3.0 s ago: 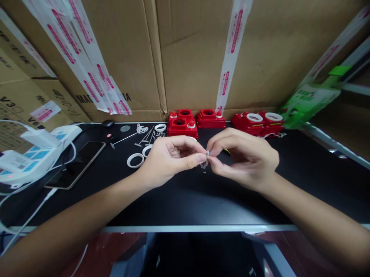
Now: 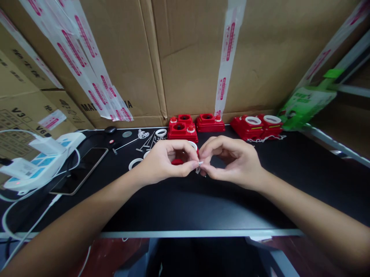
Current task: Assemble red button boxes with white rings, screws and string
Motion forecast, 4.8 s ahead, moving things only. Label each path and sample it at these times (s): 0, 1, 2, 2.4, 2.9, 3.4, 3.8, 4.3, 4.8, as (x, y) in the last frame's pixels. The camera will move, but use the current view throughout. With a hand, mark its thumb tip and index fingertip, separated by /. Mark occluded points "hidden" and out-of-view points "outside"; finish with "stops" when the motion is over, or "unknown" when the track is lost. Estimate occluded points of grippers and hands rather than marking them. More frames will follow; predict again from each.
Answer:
white string with small screw: (199, 167) (184, 152) (185, 149) (185, 149) (176, 141) (177, 139) (177, 140) (179, 131) (239, 108)
yellow and green screwdriver: hidden (227, 140) (219, 126) (218, 127) (207, 128) (205, 131) (205, 136) (210, 129) (258, 104)
left hand: (201, 165)/(197, 166) (184, 133)/(180, 140) (183, 131)/(180, 138) (183, 130)/(181, 137) (173, 123)/(172, 127) (172, 122)/(172, 125) (174, 123)/(171, 125) (165, 123)/(167, 117) (185, 169)/(187, 145)
right hand: (200, 173)/(205, 162) (217, 129)/(228, 131) (232, 118)/(236, 120) (232, 118)/(235, 121) (212, 135)/(218, 126) (210, 134)/(210, 129) (211, 133)/(206, 134) (219, 125)/(211, 127) (259, 94)/(258, 108)

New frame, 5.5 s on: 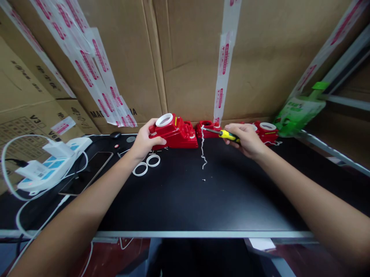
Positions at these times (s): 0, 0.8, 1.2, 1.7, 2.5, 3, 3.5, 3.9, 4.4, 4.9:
white string with small screw: (203, 148) (200, 146) (197, 148) (191, 153) (190, 153) (188, 152) (188, 154) (188, 155) (190, 158) (192, 157)
yellow and green screwdriver: (225, 135) (224, 134) (221, 139) (215, 143) (215, 142) (214, 141) (214, 143) (212, 147) (215, 148) (216, 148)
red button box with white ring: (165, 132) (174, 147) (163, 132) (165, 133) (165, 134) (165, 133) (166, 135) (166, 135) (169, 138) (170, 137)
left hand: (166, 141)/(166, 123) (167, 157)/(173, 137) (160, 142)/(162, 123) (162, 144)/(163, 124) (161, 143)/(164, 124) (167, 145)/(164, 123) (173, 148)/(168, 124) (174, 148)/(167, 124) (176, 151)/(173, 128) (177, 151)/(172, 127)
right hand: (222, 127)/(225, 136) (222, 127)/(224, 137) (218, 130)/(219, 138) (213, 134)/(215, 144) (213, 133)/(216, 143) (211, 143)/(216, 141) (211, 150)/(218, 144) (211, 149)/(215, 154) (211, 155)/(216, 148) (210, 156)/(213, 148)

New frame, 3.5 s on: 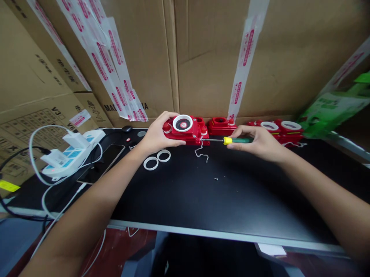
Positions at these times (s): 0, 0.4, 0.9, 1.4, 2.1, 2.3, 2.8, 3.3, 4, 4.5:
white string with small screw: (200, 152) (201, 152) (203, 156) (204, 155) (205, 155) (205, 155) (207, 157) (207, 157) (210, 153) (213, 155)
yellow and green screwdriver: (229, 141) (228, 145) (231, 146) (231, 147) (231, 148) (231, 147) (234, 148) (233, 148) (235, 147) (234, 145)
red button box with white ring: (182, 130) (181, 130) (185, 133) (185, 132) (184, 133) (185, 133) (187, 135) (187, 135) (186, 131) (186, 132)
left hand: (185, 144)/(181, 119) (186, 144)/(181, 120) (189, 147)/(186, 123) (189, 147)/(186, 122) (189, 147)/(186, 123) (190, 148)/(186, 123) (191, 151)/(189, 125) (192, 150)/(188, 125) stops
right hand: (226, 148)/(233, 142) (226, 147)/(230, 152) (227, 154)/(232, 146) (225, 155)/(228, 147) (225, 158)/(226, 147) (225, 155)/(227, 150) (227, 158)/(232, 147) (225, 158)/(225, 147) (224, 156)/(228, 146) (226, 151)/(222, 147)

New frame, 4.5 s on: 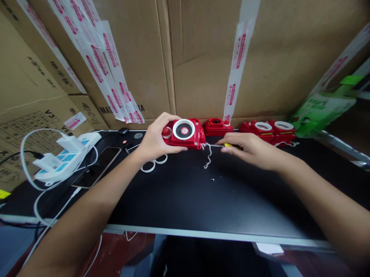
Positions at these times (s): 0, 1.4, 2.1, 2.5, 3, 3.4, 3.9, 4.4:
white string with small screw: (209, 155) (209, 149) (207, 148) (209, 149) (209, 148) (209, 148) (210, 149) (214, 150)
right hand: (221, 151)/(217, 148) (223, 147)/(220, 146) (223, 145)/(223, 143) (224, 148)/(232, 144) (223, 148)/(225, 142) stops

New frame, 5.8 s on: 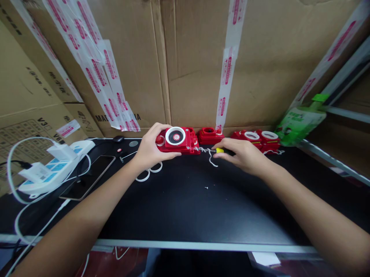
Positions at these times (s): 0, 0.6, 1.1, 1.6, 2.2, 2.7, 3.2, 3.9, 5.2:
right hand: (214, 158)/(215, 151) (216, 155)/(215, 151) (216, 154)/(217, 152) (217, 156)/(217, 150) (218, 156)/(221, 152) (214, 159)/(214, 157) (216, 155)/(213, 155) (215, 161)/(215, 151) (218, 157)/(222, 152)

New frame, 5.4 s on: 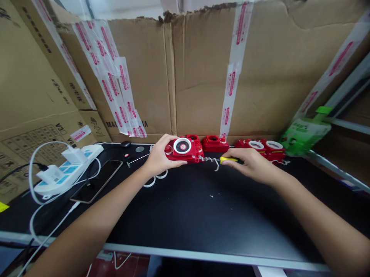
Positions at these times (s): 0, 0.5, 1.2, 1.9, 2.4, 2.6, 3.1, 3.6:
right hand: (222, 163)/(222, 163) (222, 162)/(222, 162) (221, 169)/(225, 160) (222, 163)/(220, 163) (222, 162)/(220, 162) (221, 170)/(225, 160) (221, 166)/(223, 163) (221, 166)/(218, 162)

